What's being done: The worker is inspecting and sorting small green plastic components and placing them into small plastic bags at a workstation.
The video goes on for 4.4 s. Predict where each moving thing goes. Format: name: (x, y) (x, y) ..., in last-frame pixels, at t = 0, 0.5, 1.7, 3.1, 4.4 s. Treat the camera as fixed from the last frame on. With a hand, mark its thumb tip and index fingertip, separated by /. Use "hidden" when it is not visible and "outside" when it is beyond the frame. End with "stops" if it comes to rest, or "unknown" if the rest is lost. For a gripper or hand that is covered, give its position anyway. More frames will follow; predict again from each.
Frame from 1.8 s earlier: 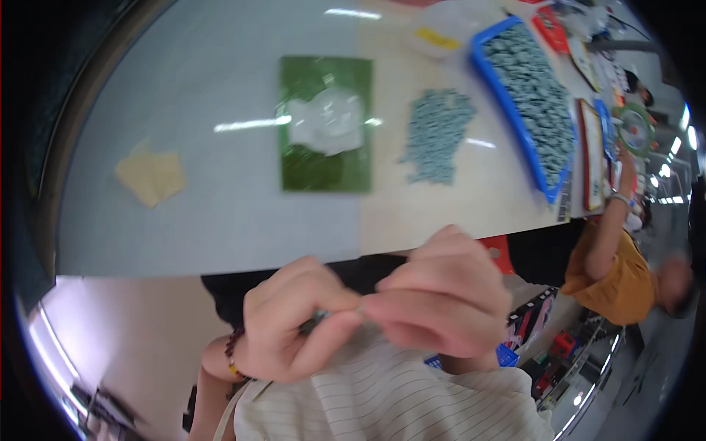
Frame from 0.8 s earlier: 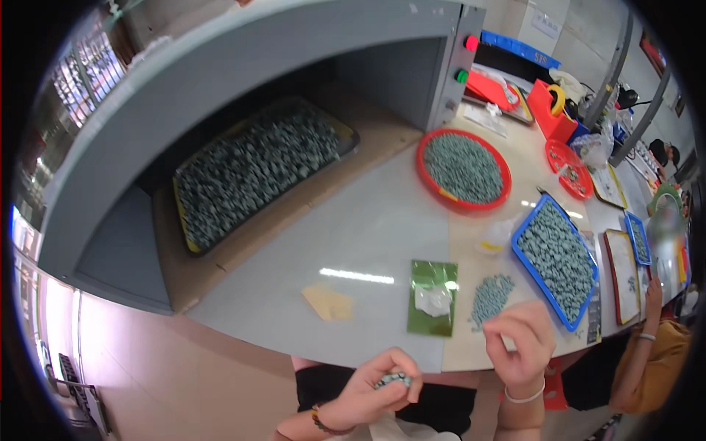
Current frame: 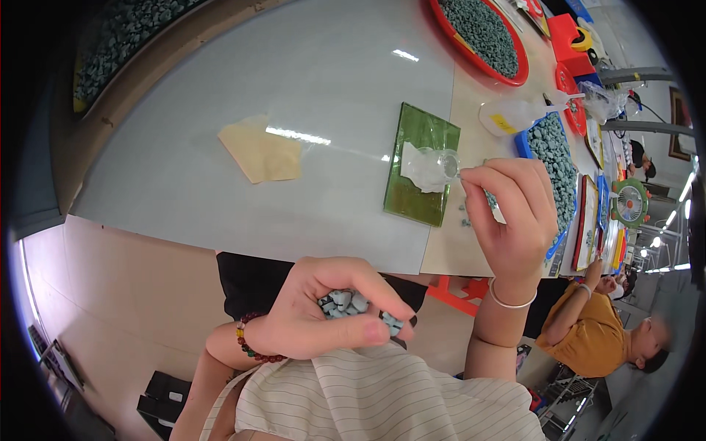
handful of green pieces: (344, 304) (338, 297) (376, 330) (400, 313) (391, 309)
tiny green piece: (459, 175) (456, 174) (431, 312) hidden hidden
larger green piece: (392, 323) (387, 307) (430, 323) hidden hidden
left hand: (380, 325)/(400, 311) (374, 316)/(392, 301) (428, 330)/(422, 319) (408, 272)/(414, 305) (424, 305)/(422, 302)
right hand: (477, 180)/(483, 176) (476, 185)/(481, 177) (439, 315)/(448, 313) (582, 216)/(589, 208) (440, 301)/(452, 303)

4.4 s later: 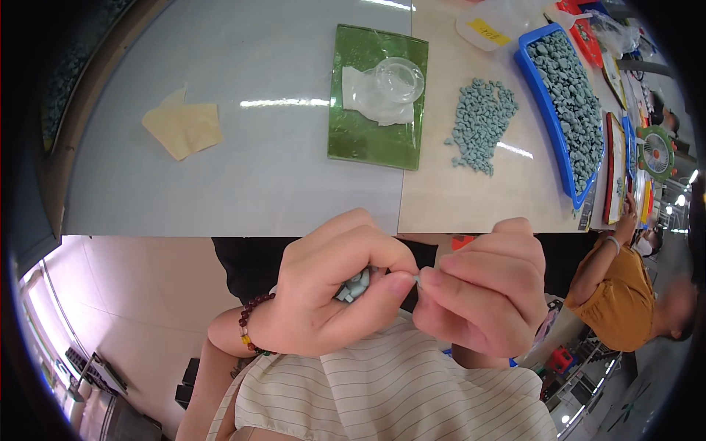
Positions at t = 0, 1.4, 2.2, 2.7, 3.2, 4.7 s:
handful of green pieces: (354, 287) (298, 297) (293, 297) (290, 300) (298, 305) (347, 290)
tiny green piece: (418, 280) (437, 92) (447, 153) (452, 210) (398, 289) hidden
larger green piece: hidden (340, 305) (356, 312) (371, 303) (385, 293) hidden
left hand: (399, 281)/(398, 276) (331, 314)/(344, 282) (354, 324)/(359, 299) (366, 314)/(363, 284) (379, 315)/(360, 290) (349, 226)/(379, 259)
right hand: (422, 275)/(436, 279) (466, 93)/(467, 80) unknown

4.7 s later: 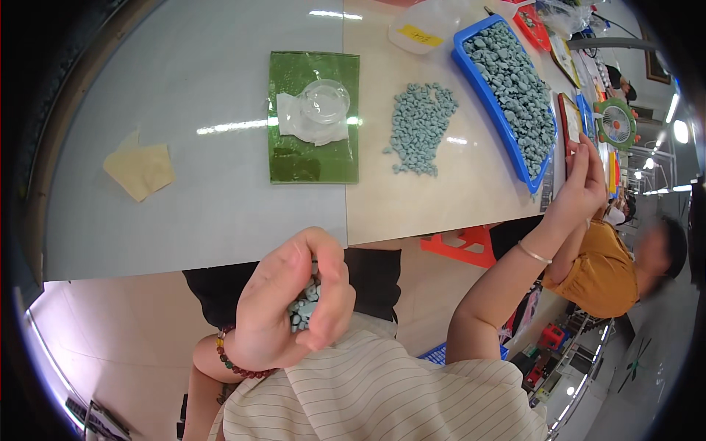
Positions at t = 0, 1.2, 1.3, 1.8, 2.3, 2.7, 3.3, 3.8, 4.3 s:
handful of green pieces: (306, 304) (326, 299) (325, 303) (328, 303) (318, 308) (299, 306) (272, 309) (257, 299) (270, 312)
tiny green piece: hidden hidden hidden (382, 294) (374, 301) (368, 223) (357, 106) (353, 284) (348, 289)
larger green piece: hidden hidden hidden hidden hidden (339, 282) (323, 294) (323, 286) (340, 291)
left hand: (299, 245)/(330, 272) (372, 299)/(375, 292) (371, 302)/(372, 293) (367, 300)/(366, 298) (362, 309)/(358, 304) (351, 303)/(368, 287) (316, 317)/(336, 291) (320, 305)/(292, 278) (332, 304)/(315, 293)
right hand: (581, 146)/(580, 135) (379, 294)/(387, 279) (374, 297)/(377, 280) (380, 290)/(383, 278) (371, 297)/(374, 279) (389, 216)/(401, 199) (380, 104)/(376, 96) (347, 281)/(365, 258) (336, 292)/(362, 270)

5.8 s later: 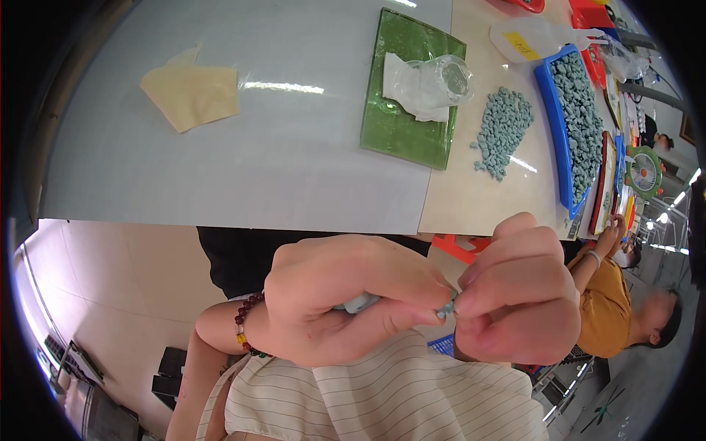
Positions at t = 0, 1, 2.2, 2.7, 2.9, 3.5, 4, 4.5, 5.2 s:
handful of green pieces: (357, 303) (372, 278) (370, 279) (392, 268) (400, 264) (396, 278) (388, 282) (399, 292) (329, 293)
tiny green piece: hidden hidden hidden hidden hidden hidden hidden (485, 105) (512, 221)
left hand: (425, 309)/(424, 295) (433, 315)/(439, 282) (369, 191)/(396, 257) (414, 254)/(422, 281) (438, 273)/(447, 270) (444, 286)/(442, 277) (436, 289)/(428, 282) (428, 307)/(449, 295) (414, 310)/(428, 293)
right hand: (451, 292)/(488, 331) (429, 321)/(476, 311) (522, 182)/(528, 171) (519, 178)/(525, 174) (488, 255)/(510, 245) (452, 269)/(464, 271) (427, 301)/(458, 283) (510, 116)/(519, 106) (509, 217)/(511, 200)

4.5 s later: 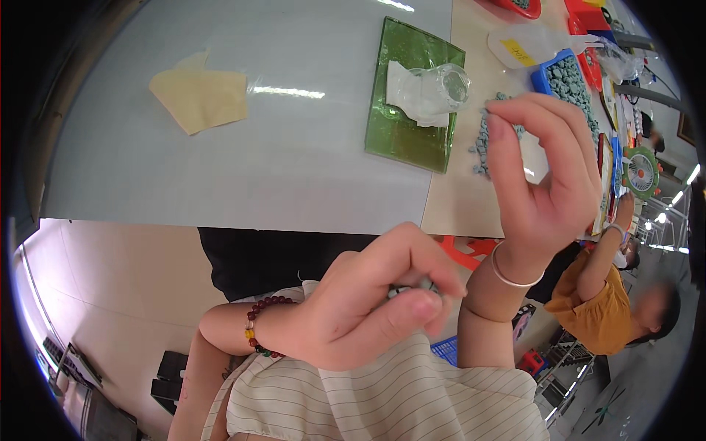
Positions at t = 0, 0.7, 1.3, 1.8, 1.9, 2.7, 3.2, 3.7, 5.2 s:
handful of green pieces: (406, 290) (338, 292) (338, 289) (343, 296) (360, 282) (388, 298) (401, 295) (390, 288) hidden
tiny green piece: (485, 110) (513, 220) (444, 290) (438, 295) hidden hidden hidden hidden hidden
larger green piece: hidden hidden (432, 293) (433, 308) (443, 306) hidden hidden hidden hidden
left hand: (436, 302)/(453, 293) (420, 308)/(434, 290) (425, 315)/(417, 279) (424, 324)/(419, 295) (433, 324)/(434, 287) (386, 226)/(425, 263) (403, 301)/(423, 293) (439, 306)/(453, 307) (438, 295)/(434, 287)
right hand: (509, 121)/(518, 111) (511, 215)/(512, 200) (430, 276)/(450, 271) (430, 311)/(454, 292) (432, 316)/(458, 289) (609, 157)/(619, 148) (528, 155)/(532, 147) (526, 154)/(529, 146) (441, 280)/(457, 279)

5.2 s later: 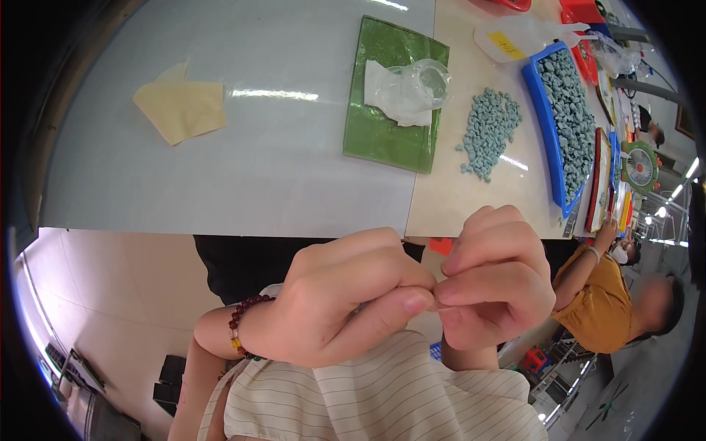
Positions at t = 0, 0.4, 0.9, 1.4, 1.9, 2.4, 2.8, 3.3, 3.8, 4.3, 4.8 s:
handful of green pieces: hidden hidden (359, 300) (343, 296) (331, 309) (317, 289) (324, 293) (328, 287) (346, 289) (347, 281) (356, 277)
tiny green piece: hidden hidden hidden (489, 118) (453, 98) (465, 278) (431, 291) hidden hidden hidden hidden
larger green piece: hidden hidden hidden hidden (407, 319) (410, 295) (419, 297) (414, 304) (439, 318) hidden hidden
left hand: (422, 300)/(418, 292) (421, 295)/(418, 293) (421, 297)/(418, 295) (411, 286)/(432, 276) (403, 339)/(418, 315) (393, 316)/(390, 285) (414, 327)/(394, 286) (404, 327)/(385, 290) (416, 335)/(413, 303) (333, 203)/(369, 208) (343, 200)/(382, 225)
right hand: (427, 284)/(439, 285) (421, 288)/(441, 277) (414, 300)/(443, 282) (495, 132)/(507, 126) (476, 100)/(477, 89) (453, 267)/(455, 249) (420, 283)/(432, 272) (415, 307)/(434, 292) (426, 330)/(446, 273) (612, 161)/(617, 149) (510, 180)/(514, 171)

